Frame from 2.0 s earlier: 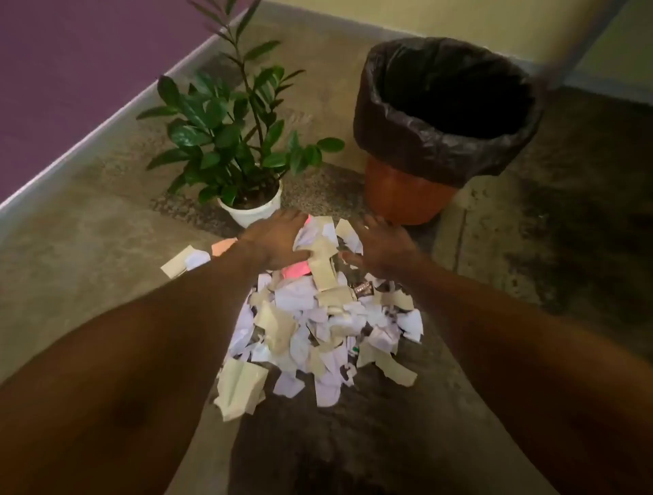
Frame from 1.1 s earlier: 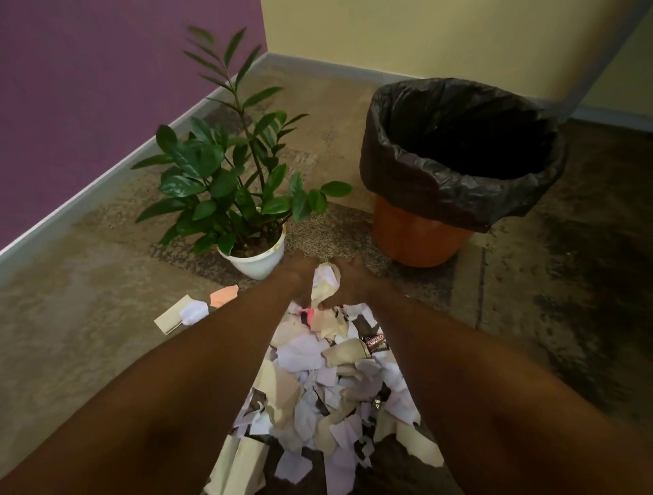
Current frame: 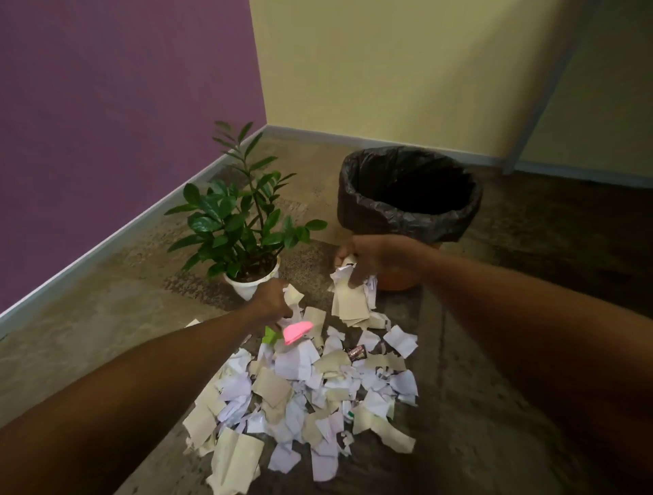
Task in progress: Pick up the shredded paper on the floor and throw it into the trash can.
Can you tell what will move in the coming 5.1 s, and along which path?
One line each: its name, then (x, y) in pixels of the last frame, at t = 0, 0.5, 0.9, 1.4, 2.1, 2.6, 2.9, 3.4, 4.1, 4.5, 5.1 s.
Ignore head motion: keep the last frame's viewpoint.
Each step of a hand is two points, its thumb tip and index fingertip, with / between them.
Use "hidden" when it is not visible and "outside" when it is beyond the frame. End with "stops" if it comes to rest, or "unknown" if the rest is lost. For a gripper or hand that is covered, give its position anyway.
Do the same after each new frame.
handful of beige and white paper scraps: (352, 294) (403, 162) (424, 193) hidden hidden hidden hidden hidden hidden hidden hidden
small handful of cream and white paper scraps: (292, 304) (311, 292) (315, 289) (348, 252) (392, 159) hidden hidden hidden hidden hidden hidden
pink paper scrap: (297, 332) (311, 321) (315, 320) (343, 284) (413, 341) stops
handful of white paper scraps: hidden hidden hidden hidden hidden hidden hidden (325, 358) (297, 352) (302, 332) (331, 281)
left hand: (290, 318)/(285, 294) (306, 307)/(304, 283) (311, 303)/(312, 280) (346, 267)/(351, 242) (393, 169)/(379, 148) (405, 187)/(399, 155) (377, 218)/(383, 212) (310, 371)/(307, 324) (289, 375)/(292, 322) (298, 345)/(298, 336) (326, 297)/(322, 279)
right hand: (355, 285)/(338, 268) (419, 158)/(421, 139) (429, 188)/(433, 174) (426, 193)/(429, 167) (431, 197)/(423, 189) (441, 197)/(434, 182) (395, 232)/(398, 219) (340, 383)/(346, 340) (299, 376)/(307, 333) (306, 346)/(311, 335) (340, 289)/(348, 278)

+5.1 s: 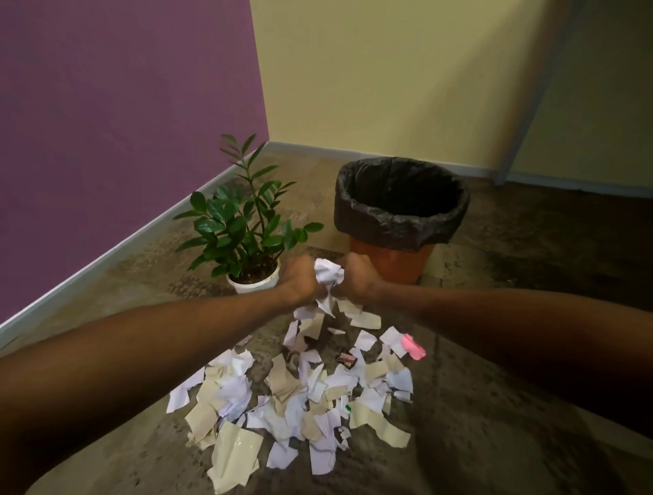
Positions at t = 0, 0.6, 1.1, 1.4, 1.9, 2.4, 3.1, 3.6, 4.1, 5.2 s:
handful of white paper scraps: (328, 280) (384, 156) (402, 188) (400, 203) hidden hidden hidden hidden hidden hidden
handful of white and orange paper scraps: hidden hidden hidden hidden hidden hidden (207, 347) (208, 353) (217, 348) (321, 236)
left hand: (322, 294)/(318, 278) (373, 168)/(381, 151) (396, 196)/(387, 183) (392, 196)/(390, 179) (353, 209)/(360, 203) (244, 344)/(246, 341) (174, 406)/(198, 328) (199, 382)/(208, 337) (218, 365)/(209, 358) (319, 259)/(324, 248)
right hand: (335, 286)/(343, 276) (392, 162)/(394, 166) (402, 193)/(406, 191) (409, 203)/(412, 175) (371, 203)/(375, 197) (274, 332)/(263, 320) (230, 386)/(210, 322) (226, 372)/(211, 326) (225, 359)/(227, 338) (322, 245)/(325, 222)

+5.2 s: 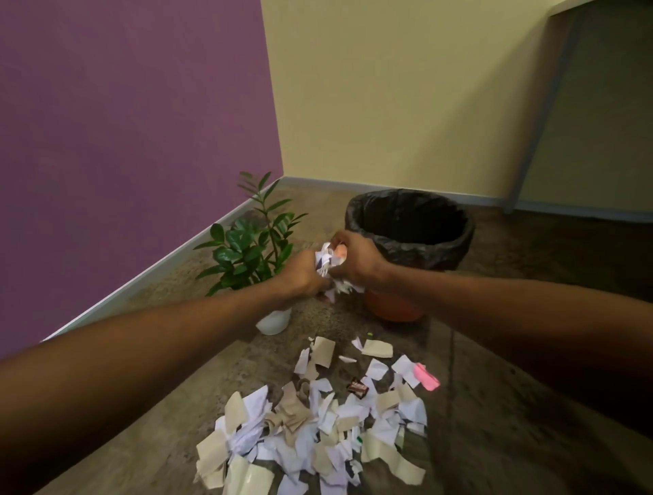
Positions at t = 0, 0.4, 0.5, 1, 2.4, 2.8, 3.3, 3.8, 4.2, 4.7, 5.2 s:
handful of white and orange paper scraps: (332, 263) (383, 194) (396, 193) (397, 214) hidden hidden hidden hidden hidden hidden hidden
handful of beige and lilac paper scraps: (386, 408) (386, 408) (386, 408) (386, 408) (380, 406) (376, 415) (364, 396) (357, 334) (352, 244) (397, 193) (403, 219)
left hand: (329, 285)/(334, 275) (382, 215)/(382, 198) (390, 212)/(390, 195) (396, 221)/(383, 205) (365, 445)/(347, 384) (365, 458)/(355, 377) (352, 407)/(355, 387) (351, 333)/(354, 330) (351, 251)/(356, 238) (394, 201)/(394, 195) (403, 227)/(387, 203)
right hand: (333, 271)/(335, 249) (382, 205)/(388, 184) (390, 203)/(396, 184) (394, 216)/(403, 203) (400, 433)/(388, 357) (386, 454)/(374, 368) (367, 409)/(366, 377) (362, 338)/(365, 326) (356, 245)/(360, 237) (397, 200)/(404, 192) (408, 227)/(412, 196)

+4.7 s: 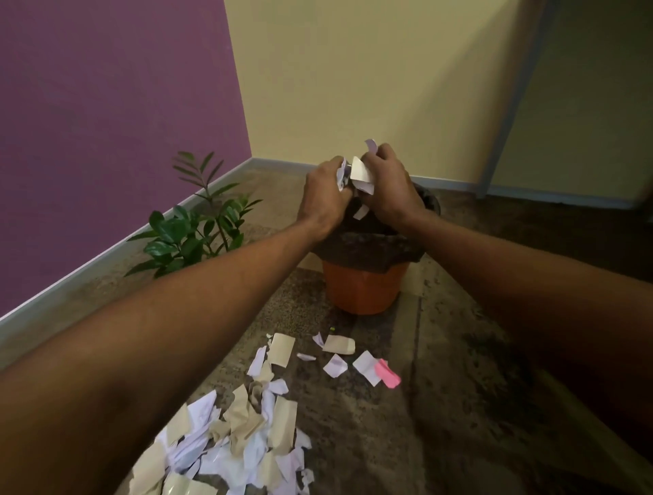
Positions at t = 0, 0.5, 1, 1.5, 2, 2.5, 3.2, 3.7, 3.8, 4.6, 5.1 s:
pink paper scrap: (387, 374) (387, 374) (387, 374) (387, 374) (390, 378) (344, 361) hidden hidden hidden hidden hidden
handful of beige and lilac paper scraps: (356, 178) (366, 205) hidden hidden hidden hidden hidden hidden hidden hidden hidden
handful of mixed paper scraps: (314, 354) (314, 354) (314, 354) (314, 354) (322, 353) (314, 351) (315, 357) (309, 348) (308, 335) (343, 176) (367, 223)
left hand: (349, 187)/(349, 179) (363, 215)/(346, 188) (351, 207)/(348, 185) (318, 259)/(320, 261) (288, 372)/(282, 334) (282, 380)/(277, 331) (317, 364)/(311, 346) (313, 360)/(305, 337) (313, 346)/(305, 327) (336, 191)/(342, 155) (369, 226)/(366, 188)
right hand: (354, 186)/(362, 176) (369, 216)/(374, 181) (359, 204)/(357, 189) (321, 268)/(324, 258) (365, 377)/(380, 343) (330, 384)/(345, 325) (312, 357)/(320, 336) (307, 347)/(314, 333) (308, 337)/(313, 324) (335, 192)/(343, 159) (369, 226)/(375, 184)

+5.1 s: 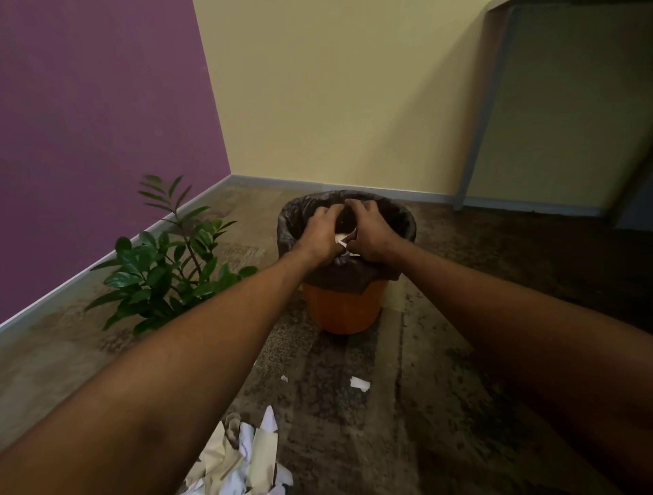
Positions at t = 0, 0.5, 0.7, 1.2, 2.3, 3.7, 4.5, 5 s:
handful of tan and white paper scraps: (221, 457) (221, 457) (221, 457) (221, 457) (235, 425) (341, 195) (357, 240) hidden
left hand: (345, 245)/(341, 207) (308, 242)/(310, 233) (280, 274)/(285, 270) (228, 439)/(232, 400) (226, 458)/(226, 416) (327, 210)/(336, 173) (337, 235)/(326, 202) (327, 254)/(331, 246)
right hand: (345, 245)/(350, 202) (316, 243)/(313, 228) (283, 272)/(286, 264) (233, 449)/(246, 394) (235, 451)/(240, 413) (335, 211)/(346, 171) (359, 233)/(361, 195) (329, 242)/(331, 242)

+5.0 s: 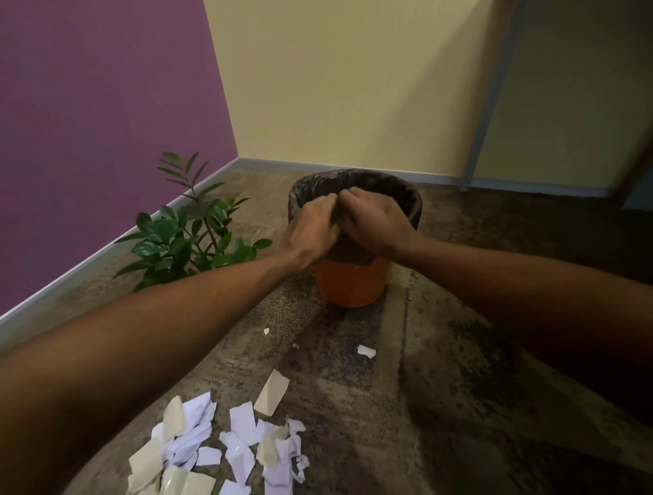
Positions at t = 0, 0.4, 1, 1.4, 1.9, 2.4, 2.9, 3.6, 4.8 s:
handful of lilac and cream paper scraps: (264, 443) (264, 443) (264, 443) (264, 443) (251, 448) (251, 427) (258, 389) (299, 252) (361, 205)
small white paper scrap: (366, 351) (366, 351) (354, 359) (286, 420) hidden hidden hidden hidden hidden
left hand: (337, 226)/(342, 218) (315, 325)/(317, 319) (268, 403)/(281, 391) (234, 397)/(241, 392) (216, 482)/(232, 388) (252, 434)/(245, 402) (254, 395)/(255, 374) (294, 261)/(298, 228) (356, 214)/(352, 186)
right hand: (340, 214)/(342, 214) (343, 319)/(338, 311) (357, 361)/(350, 354) (291, 430)/(295, 412) outside/(270, 390) (247, 448)/(253, 398) (264, 400)/(265, 368) (300, 260)/(306, 224) (358, 216)/(368, 179)

